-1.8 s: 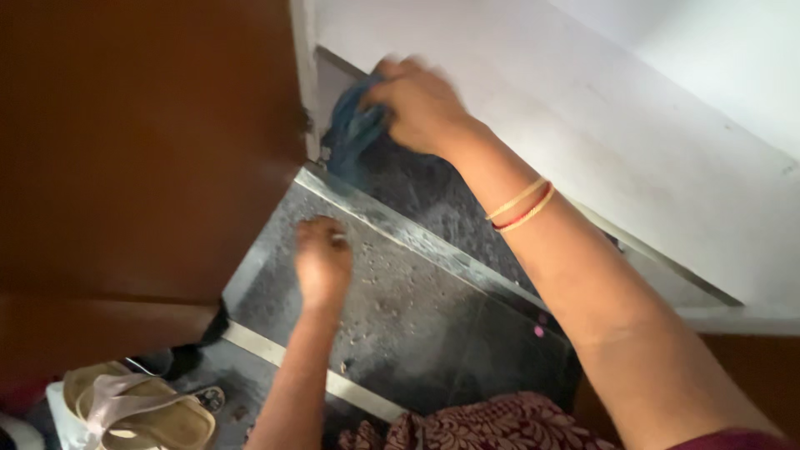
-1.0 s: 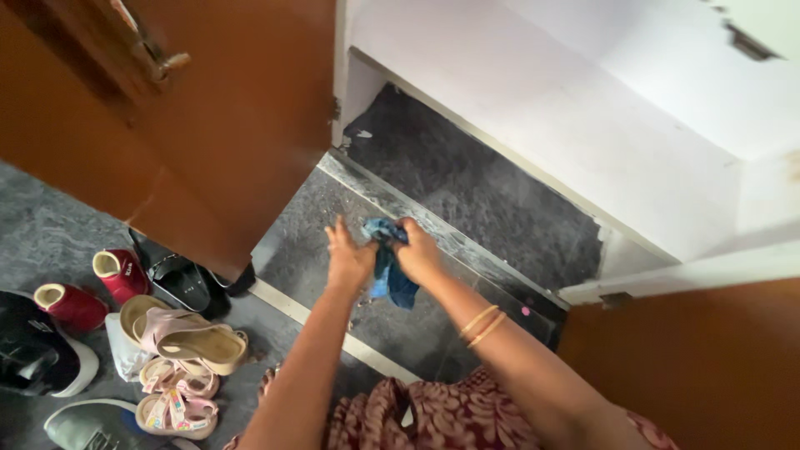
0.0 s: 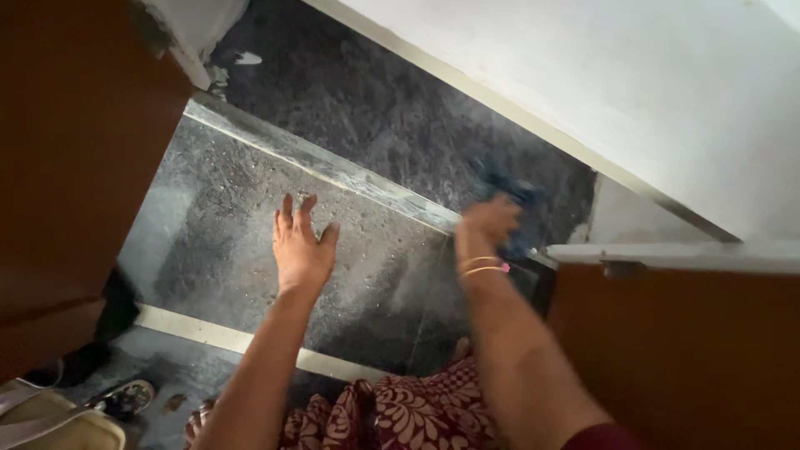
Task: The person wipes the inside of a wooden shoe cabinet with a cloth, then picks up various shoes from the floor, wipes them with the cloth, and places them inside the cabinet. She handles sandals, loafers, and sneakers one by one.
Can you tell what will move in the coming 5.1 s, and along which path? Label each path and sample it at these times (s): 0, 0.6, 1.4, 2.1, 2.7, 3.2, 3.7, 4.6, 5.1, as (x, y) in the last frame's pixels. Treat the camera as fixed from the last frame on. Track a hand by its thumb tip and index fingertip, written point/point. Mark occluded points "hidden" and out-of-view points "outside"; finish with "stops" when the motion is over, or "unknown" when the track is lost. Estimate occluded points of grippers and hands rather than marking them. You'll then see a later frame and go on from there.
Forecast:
dark blue cloth: (510, 200) (562, 165) (407, 119) (248, 71) (333, 276) (157, 411) stops
tan sandal with pink strap: (56, 425) (56, 425) (56, 425) (56, 425) (56, 425) (56, 425) (56, 425) outside (121, 408)
brown cabinet door with wooden latch: (75, 169) (75, 169) (75, 169) (75, 169) (75, 169) outside hidden hidden hidden
left hand: (336, 225)/(310, 194) (374, 209)/(353, 157) (355, 197)/(348, 146) (354, 210)/(351, 160) (195, 398)/(204, 386) outside outside unknown
right hand: (463, 185)/(470, 165) (578, 176)/(595, 157) outside (284, 97)/(255, 79) (325, 302)/(307, 272) outside outside outside outside/(89, 418)

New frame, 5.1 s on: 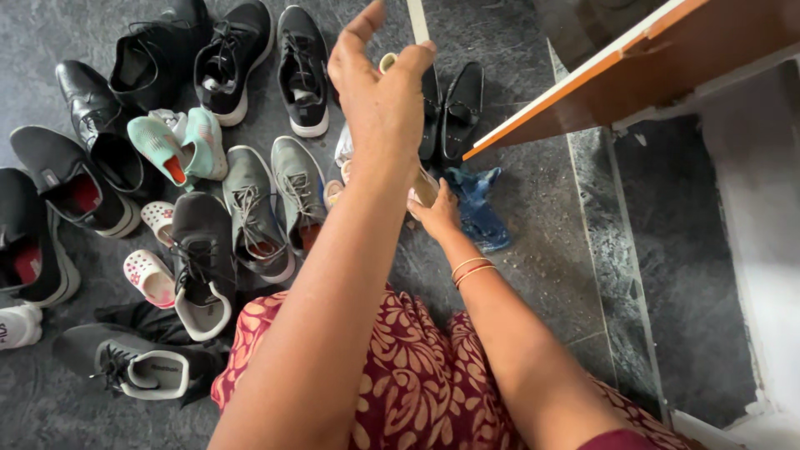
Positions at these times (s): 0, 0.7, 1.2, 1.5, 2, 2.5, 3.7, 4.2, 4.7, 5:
dark blue cloth: (479, 206) (479, 206) (479, 206) (479, 206) (458, 203) (498, 242) stops
tan sandal with pink strap: (422, 188) (412, 218) (385, 47) (336, 49) (339, 51) (448, 76) (383, 57) (314, 87) (351, 36) (386, 29)
left hand: (424, 53)/(375, 13) (427, 52)/(386, 17) (430, 57)/(349, 28) outside outside (471, 83)/(461, 81) (399, 53)/(394, 39) (339, 101)/(318, 85) (369, 38)/(360, 28) (399, 25)/(397, 10)
right hand: (408, 203)/(444, 176) (426, 222)/(426, 226) (439, 115)/(398, 104) (420, 203)/(428, 197) (466, 215)/(474, 207) (526, 237)/(524, 223) outside outside outside outside

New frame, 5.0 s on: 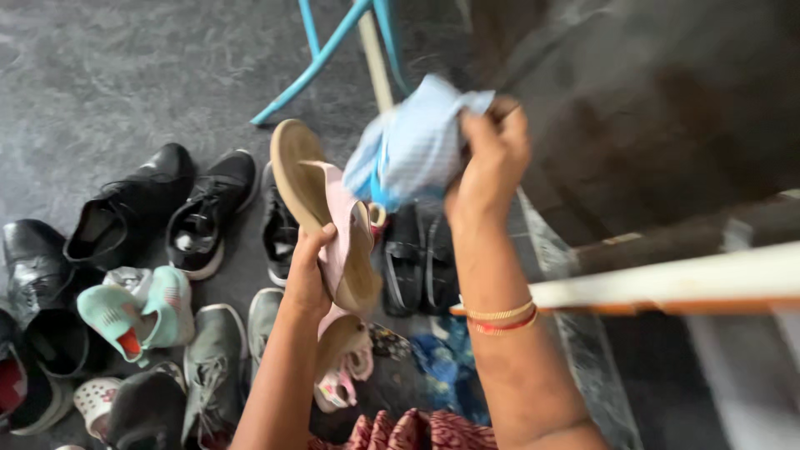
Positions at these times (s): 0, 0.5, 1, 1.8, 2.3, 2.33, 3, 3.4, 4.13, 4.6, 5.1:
tan sandal with pink strap: (325, 215) (291, 333) (394, 401) (455, 378) (429, 381) (428, 379) (507, 441) (614, 418) (595, 443) stops
blue and white striped cloth: (410, 144) outside outside outside outside outside outside outside outside outside outside
left hand: (331, 235)/(332, 211) (303, 332)/(351, 303) (395, 407)/(401, 358) (440, 366)/(453, 340) (407, 352)/(415, 324) (407, 351)/(414, 323) (510, 399)/(508, 380) (605, 406)/(589, 371) outside outside outside
right hand: (472, 116)/(483, 105) outside/(320, 438) outside outside outside outside outside outside outside outside outside

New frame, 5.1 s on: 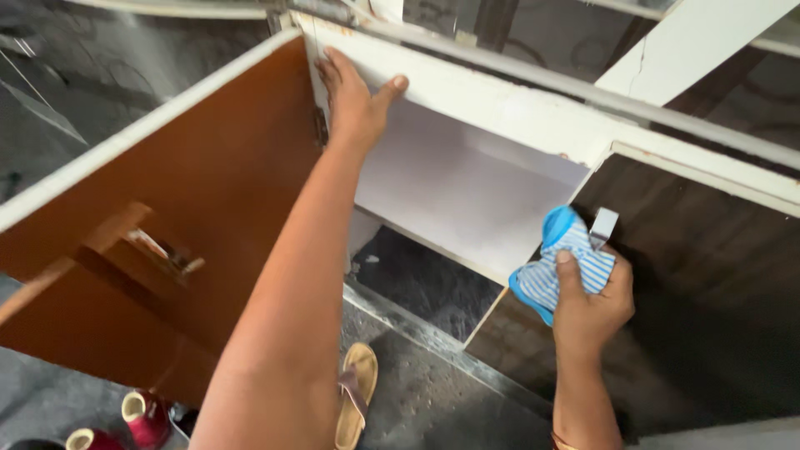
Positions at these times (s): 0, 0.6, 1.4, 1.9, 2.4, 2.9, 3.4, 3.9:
blue and white striped cloth: (559, 265) (560, 263) (575, 398) (555, 315) (534, 226) (512, 131) (533, 133) (534, 128)
dark cabinet door with metal handle and brown inner face: (669, 294) (671, 293) (658, 345) (705, 379) (759, 419) stops
left hand: (402, 78)/(324, 49) (406, 72)/(320, 39) (389, 79)/(311, 45) (383, 73)/(301, 46) (386, 74)/(302, 45) (385, 80)/(303, 47) (391, 77)/(305, 56) (377, 164)/(355, 142)
right hand: (565, 250)/(595, 246) (561, 243)/(585, 239) (576, 382)/(600, 373) unknown

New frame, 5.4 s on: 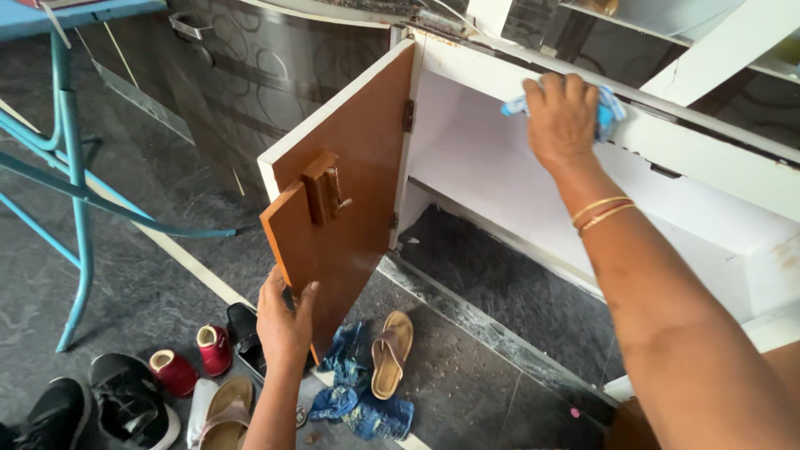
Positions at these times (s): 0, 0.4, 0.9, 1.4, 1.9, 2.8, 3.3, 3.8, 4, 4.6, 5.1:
blue and white striped cloth: (569, 109) (515, 83) (513, 71) (506, 74) (514, 71) (445, 45) (449, 22) (451, 21) (453, 24) (447, 27) (466, 50)
brown cabinet door with wooden latch: (344, 200) (339, 192) (326, 176) (330, 181) (331, 178) (324, 168) (314, 167) (315, 170) (315, 170) (322, 170) (323, 166)
left hand: (313, 287)/(284, 265) (307, 262)/(289, 254) (287, 239)/(268, 237) (297, 247)/(278, 241) (290, 241)/(265, 234) (290, 237)/(263, 226) (282, 234)/(247, 219) (228, 223)/(213, 204) (284, 233)/(225, 190) (298, 231)/(268, 189) (292, 228)/(262, 194)
right hand: (535, 103)/(527, 84) (472, 76)/(456, 52) (470, 69)/(455, 48) (471, 78)/(452, 54) (472, 76)/(455, 56) (397, 17)/outside (366, 33)/(401, 14) (368, 38)/(403, 19) (370, 39)/(402, 16) (366, 40)/(396, 16) (421, 24)/(435, 13)

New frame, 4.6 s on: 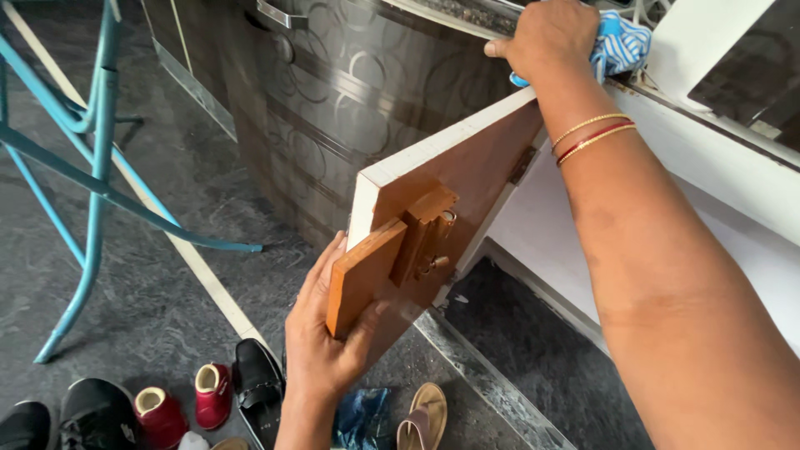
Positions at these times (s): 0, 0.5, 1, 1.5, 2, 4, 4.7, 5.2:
blue and white striped cloth: (604, 48) (634, 86) (692, 175) (681, 156) (669, 153) (646, 123) (651, 146) (674, 174)
brown cabinet door with wooden latch: (431, 231) (432, 225) (425, 233) (449, 231) (434, 228) (492, 242) (492, 242) (475, 256)
left hand: (381, 304)/(353, 242) (373, 297)/(343, 246) (364, 288)/(337, 256) (372, 351)/(275, 232) (401, 339)/(303, 247) (509, 13)/outside (467, 293)/(458, 262) (493, 408)/(459, 335)
right hand: (489, 47)/(535, 23) (578, 41)/(604, 30) (689, 163)/(744, 135) (686, 156)/(739, 120) (676, 154)/(733, 116) (658, 124)/(705, 85) (659, 143)/(709, 95) (694, 157)/(706, 111)

